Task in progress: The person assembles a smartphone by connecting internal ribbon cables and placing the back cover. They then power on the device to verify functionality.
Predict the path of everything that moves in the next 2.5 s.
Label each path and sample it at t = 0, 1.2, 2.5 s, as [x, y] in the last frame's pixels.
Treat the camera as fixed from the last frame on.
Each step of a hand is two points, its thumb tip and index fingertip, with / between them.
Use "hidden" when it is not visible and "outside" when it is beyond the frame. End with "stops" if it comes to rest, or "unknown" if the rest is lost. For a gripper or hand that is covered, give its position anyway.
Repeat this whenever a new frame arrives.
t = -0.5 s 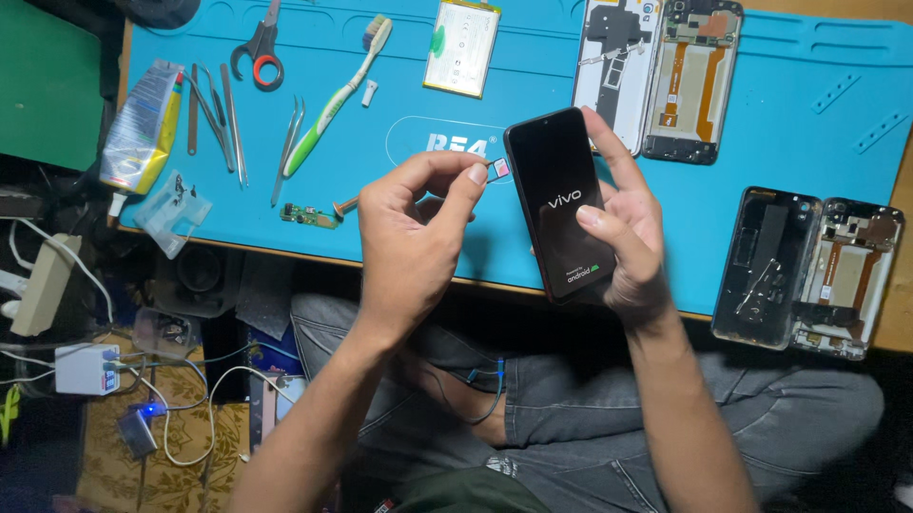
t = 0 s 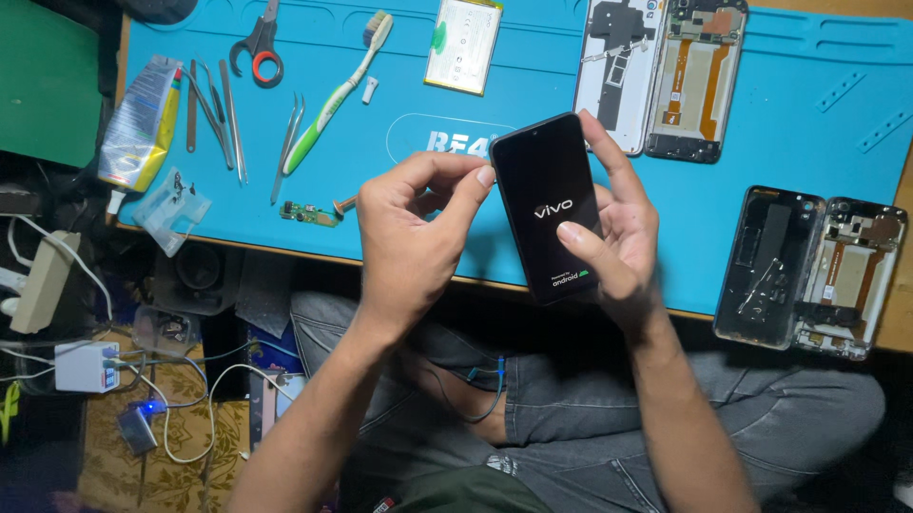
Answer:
black Vivo smartphone: [552, 208] [580, 170] [565, 177]
left hand: [486, 169]/[491, 173] [574, 278]/[532, 153] [569, 267]/[523, 142]
right hand: [562, 224]/[588, 117] [620, 197]/[599, 122] [611, 184]/[594, 122]

